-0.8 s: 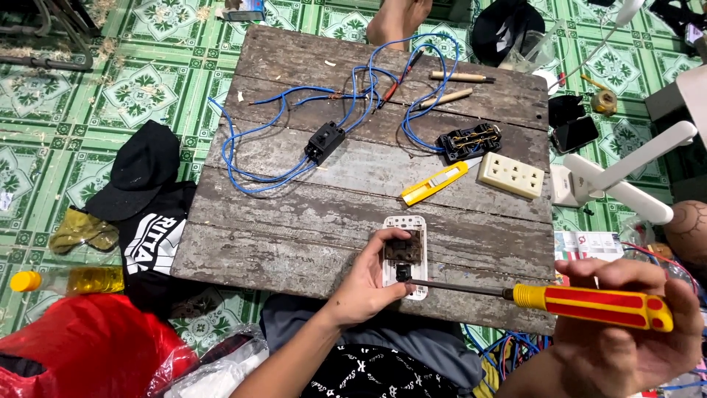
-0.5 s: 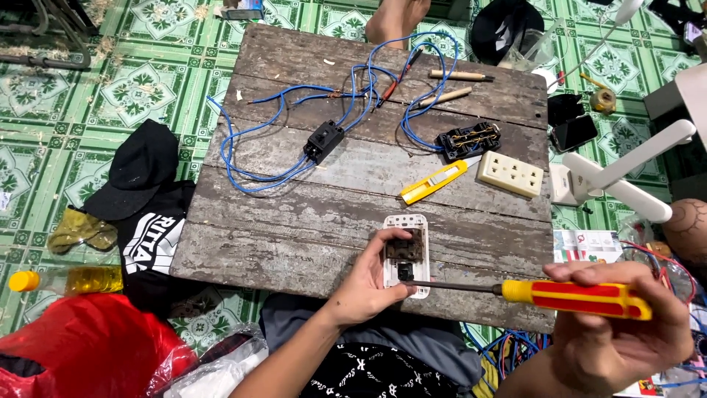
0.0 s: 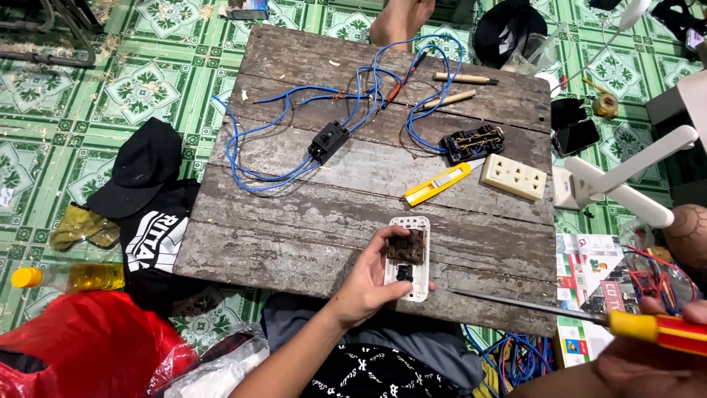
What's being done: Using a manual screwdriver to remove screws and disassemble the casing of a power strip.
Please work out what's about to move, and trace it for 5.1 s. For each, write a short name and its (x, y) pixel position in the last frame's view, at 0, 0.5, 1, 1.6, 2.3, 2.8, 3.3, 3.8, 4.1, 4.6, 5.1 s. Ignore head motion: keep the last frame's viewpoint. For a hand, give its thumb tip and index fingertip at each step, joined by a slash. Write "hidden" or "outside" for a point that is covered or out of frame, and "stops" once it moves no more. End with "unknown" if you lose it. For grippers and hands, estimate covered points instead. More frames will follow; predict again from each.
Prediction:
white socket casing with dark insert: (408, 258) (381, 227) (388, 224) (397, 220) (366, 209) (313, 198) (344, 216) (390, 154) (414, 124) (392, 116) (401, 123)
red and yellow screwdriver: (619, 322) (588, 306) (572, 307) (558, 276) (478, 248) (470, 240) (456, 230) stops
left hand: (412, 288)/(407, 238) (375, 237)/(384, 208) (370, 204)/(398, 170) (391, 219)/(390, 166) (368, 225)/(336, 167) (312, 207)/(278, 161) (335, 227)/(321, 171) (381, 130)/(400, 109) (409, 102)/(425, 89) (381, 100)/(395, 91) (402, 111)/(410, 96)
right hand: outside (671, 333)/(673, 309) (650, 324)/(697, 318) (627, 294)/(672, 290) (511, 273)/(525, 250) (473, 243)/(485, 210) (422, 161)/(423, 157) (418, 162)/(420, 153) (455, 137)/(453, 134) (470, 133)/(472, 131) (469, 133)/(469, 129)

